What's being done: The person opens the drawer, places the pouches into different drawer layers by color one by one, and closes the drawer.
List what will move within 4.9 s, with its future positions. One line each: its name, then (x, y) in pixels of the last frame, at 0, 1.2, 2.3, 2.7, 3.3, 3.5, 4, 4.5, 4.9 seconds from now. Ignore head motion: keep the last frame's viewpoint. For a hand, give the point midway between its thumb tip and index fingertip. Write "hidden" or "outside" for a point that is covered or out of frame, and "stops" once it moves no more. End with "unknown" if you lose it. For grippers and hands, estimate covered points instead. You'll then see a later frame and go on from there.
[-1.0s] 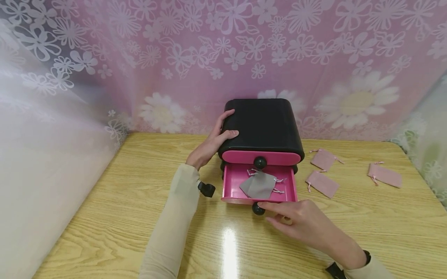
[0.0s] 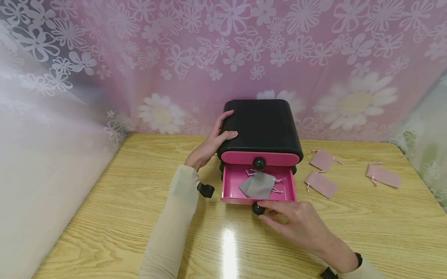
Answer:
pink drawer with black knob: (258, 189) (258, 185) (258, 181) (259, 180) (258, 177) (258, 176) (258, 176) (258, 173) (258, 171)
right hand: (262, 213) (265, 204) (265, 197) (265, 194) (265, 191) (266, 189) (265, 186) (264, 181) (263, 178)

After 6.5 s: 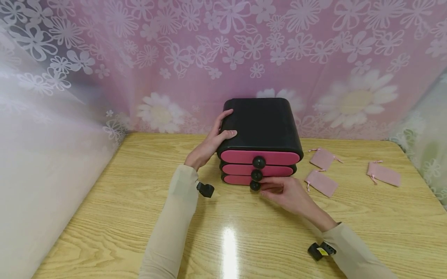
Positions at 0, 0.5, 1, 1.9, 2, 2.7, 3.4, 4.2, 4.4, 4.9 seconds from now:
pink drawer with black knob: (256, 181) (256, 180) (255, 183) (256, 186) (256, 186) (256, 190) (257, 194) stops
right hand: (263, 189) (261, 188) (261, 190) (259, 195) (259, 197) (260, 205) (260, 215) (262, 220) (262, 220) (269, 222)

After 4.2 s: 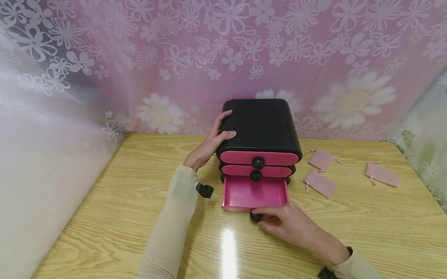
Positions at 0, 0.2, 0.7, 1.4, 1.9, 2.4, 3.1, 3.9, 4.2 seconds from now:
right hand: (261, 220) (261, 221) (269, 222) (283, 221) (296, 211) (312, 192) (329, 181) (324, 189) (324, 192)

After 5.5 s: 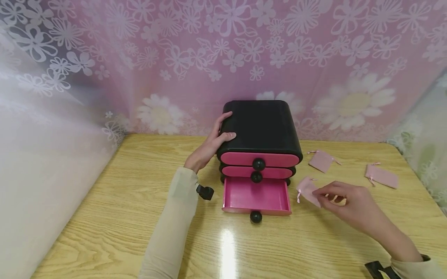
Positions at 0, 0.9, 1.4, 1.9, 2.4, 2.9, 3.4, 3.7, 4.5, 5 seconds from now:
pink drawstring pouch: (311, 192) (283, 193) (276, 192) (271, 192) (266, 193) (264, 198) stops
right hand: (321, 199) (296, 199) (290, 198) (285, 198) (279, 197) (277, 196) (287, 195) (297, 192) (322, 175) (328, 166)

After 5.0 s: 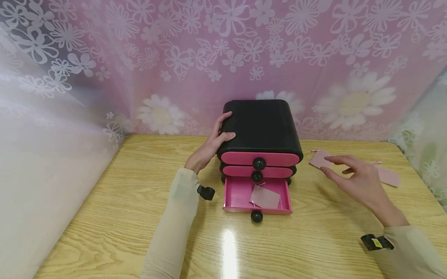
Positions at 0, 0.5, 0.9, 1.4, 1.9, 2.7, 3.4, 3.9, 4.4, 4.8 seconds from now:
pink drawstring pouch: (321, 160) (321, 160) (321, 160) (321, 160) (321, 161) (320, 161) (319, 163) (320, 165) (317, 168) (314, 172)
right hand: (329, 165) (330, 159) (330, 157) (329, 156) (326, 158) (325, 160) (325, 163) (327, 165) (325, 169) (321, 173)

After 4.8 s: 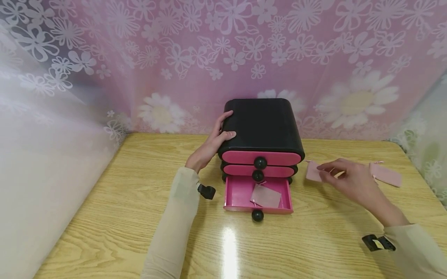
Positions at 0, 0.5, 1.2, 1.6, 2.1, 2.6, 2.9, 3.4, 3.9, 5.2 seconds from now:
pink drawstring pouch: (316, 171) (311, 178) (308, 185) (304, 189) (300, 191) (293, 191) (290, 192) (288, 195) (283, 195) (271, 189)
right hand: (323, 173) (318, 179) (316, 188) (312, 192) (308, 195) (302, 196) (301, 198) (298, 201) (293, 199) (280, 193)

